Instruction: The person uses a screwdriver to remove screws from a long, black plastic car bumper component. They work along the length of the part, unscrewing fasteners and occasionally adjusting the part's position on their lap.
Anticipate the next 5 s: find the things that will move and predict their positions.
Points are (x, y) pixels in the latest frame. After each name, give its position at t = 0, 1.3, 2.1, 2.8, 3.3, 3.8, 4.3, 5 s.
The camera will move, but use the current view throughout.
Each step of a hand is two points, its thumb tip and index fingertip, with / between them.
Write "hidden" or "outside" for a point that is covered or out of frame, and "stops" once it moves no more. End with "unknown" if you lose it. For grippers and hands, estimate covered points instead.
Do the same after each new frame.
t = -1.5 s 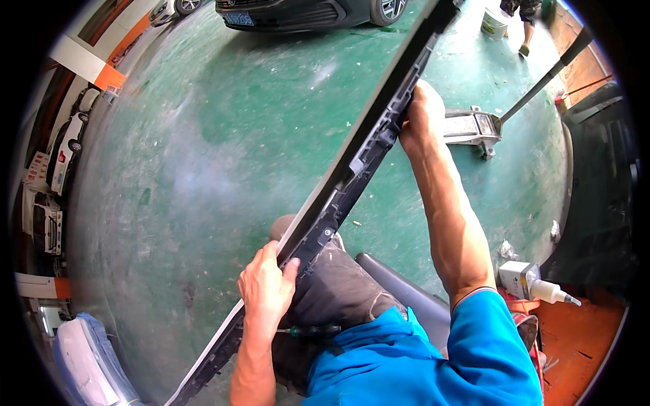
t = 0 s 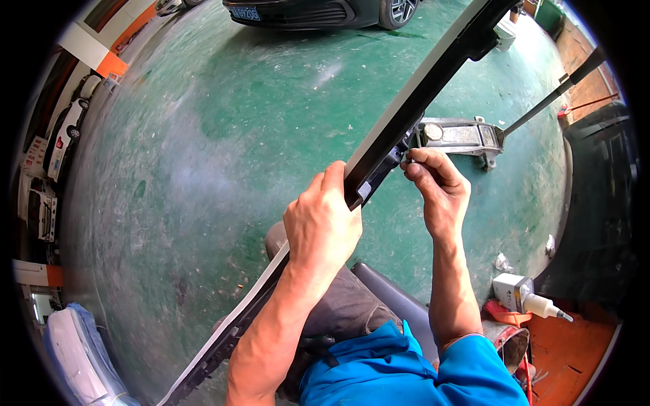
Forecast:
screwdriver with green and black handle: hidden hidden hidden hidden hidden hidden (326, 329) (505, 169)
small silver screw: (409, 160) (402, 155) hidden hidden (397, 153) stops
right hand: (408, 168)/(410, 155) (400, 164)/(404, 149) (404, 162)/(406, 147) (404, 164)/(406, 151) (382, 222)/(374, 209) (324, 343)/(324, 335) (340, 334)/(323, 320) (576, 149)/(595, 124)

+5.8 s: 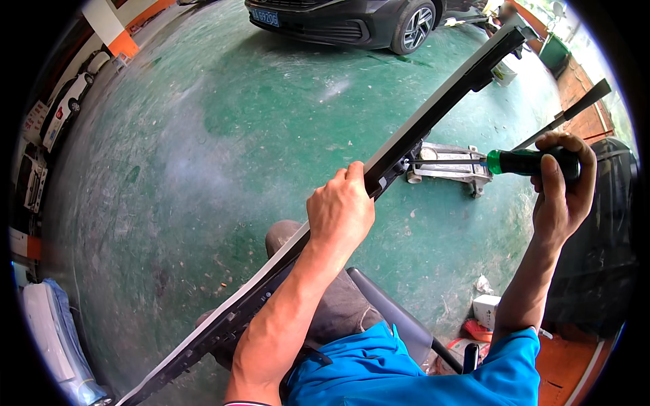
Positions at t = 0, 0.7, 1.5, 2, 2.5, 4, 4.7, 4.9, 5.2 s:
screwdriver with green and black handle: (496, 162) (470, 116) (473, 117) (472, 120) (474, 117) (468, 118) (467, 118) (462, 117) (463, 122)
small silver screw: (405, 163) (405, 163) (403, 163) (401, 161) (400, 162) (398, 163) (397, 164) stops
right hand: (547, 154)/(561, 132) (499, 89)/(502, 30) (513, 90)/(505, 38) (519, 92)/(507, 43) (510, 82)/(507, 48) (497, 76)/(496, 52) (495, 84)/(491, 45) (514, 94)/(489, 43) (494, 83)/(491, 59)

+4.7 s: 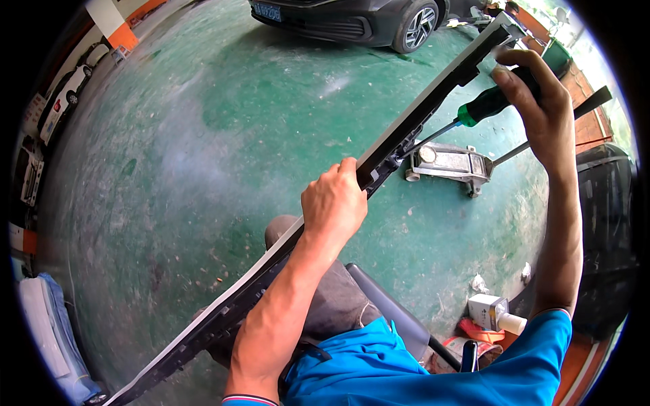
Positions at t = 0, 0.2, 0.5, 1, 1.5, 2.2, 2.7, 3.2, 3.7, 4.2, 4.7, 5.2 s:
long black plastic bumper component: (329, 210) (327, 210) (323, 211) (318, 213) (314, 217) (312, 231) (309, 234) (307, 234) (306, 235) (307, 237) (304, 236) (302, 241)
screwdriver with green and black handle: (468, 115) (464, 114) (464, 119) (456, 118) (445, 122) (429, 151) (433, 162) (443, 181) (438, 175) (440, 184) (427, 180) (423, 186)
small silver screw: (397, 159) (395, 160) (392, 161) (387, 161) (381, 164) (373, 189) (369, 193) (368, 193) hidden hidden hidden hidden
right hand: (497, 83)/(494, 46) (516, 93)/(492, 44) (496, 82)/(493, 60) (500, 88)/(481, 55) (483, 96)/(470, 62) (466, 142)/(457, 109) (466, 155)/(470, 133) (469, 190)/(458, 172) (461, 181)/(451, 162) (461, 184)/(458, 171) (447, 179)/(445, 165) (440, 188)/(451, 180)

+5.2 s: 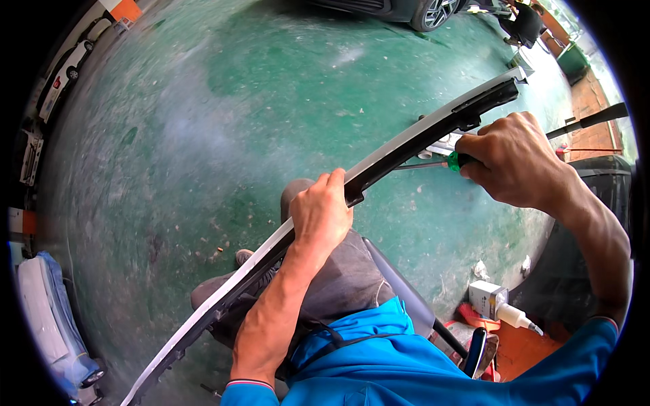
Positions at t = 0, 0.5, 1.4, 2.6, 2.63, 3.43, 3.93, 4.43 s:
long black plastic bumper component: (316, 211) (308, 206) (260, 243) (307, 291) (305, 290) (277, 315) (275, 315) (276, 308)
screwdriver with green and black handle: (456, 162) (524, 171) (377, 115) (408, 6) (417, 7) (311, 213) (302, 213) (291, 195)
left hand: (343, 201)/(340, 174) (336, 192)/(331, 164) (204, 322)/(189, 301) (289, 287)/(283, 278) (290, 285)/(285, 276) (268, 328)/(266, 308) (230, 339)/(219, 326) (230, 331)/(224, 321)
right hand: (474, 167)/(485, 160) (527, 201)/(520, 163) (403, 152)/(395, 126) (412, 38)/(402, 5) (418, 47)/(410, 18) (326, 240)/(318, 230) (319, 229)/(319, 215) (305, 219)/(310, 202)

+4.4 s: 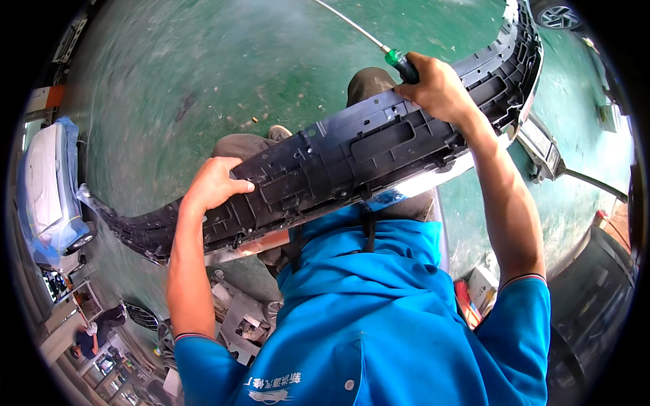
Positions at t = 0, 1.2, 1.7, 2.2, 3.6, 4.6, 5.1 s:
screwdriver with green and black handle: (395, 58) (456, 62) (521, 136) (579, 139) (445, 139) (454, 167) (445, 164)
left hand: (247, 189)/(244, 177) (347, 155)/(329, 142) (351, 152)/(333, 139) stops
right hand: (400, 87)/(412, 75) (458, 101)/(455, 67) (551, 170)/(551, 119) unknown

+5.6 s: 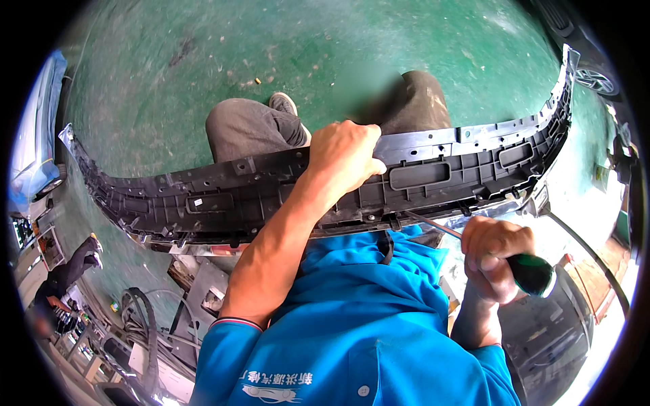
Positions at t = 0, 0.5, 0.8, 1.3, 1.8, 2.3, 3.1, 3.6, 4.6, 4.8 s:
screwdriver with green and black handle: (482, 247) (538, 263) (544, 253) (533, 238) (523, 238) (560, 260) (563, 232) (554, 221) (554, 232) (552, 231)
left hand: (381, 166)/(365, 146) (380, 167)/(362, 145) (378, 169)/(362, 146) (373, 168)/(359, 146) (374, 168)/(357, 147) (374, 170)/(356, 150) (366, 170)/(361, 141) stops
right hand: (484, 262)/(493, 252) (555, 295)/(567, 281) (563, 277)/(575, 256) (549, 252)/(557, 231) (533, 252)/(541, 234) (578, 288)/(593, 266) (570, 236)/(575, 224) (559, 216)/(564, 205) (558, 232)/(563, 222) (554, 227)/(560, 220)

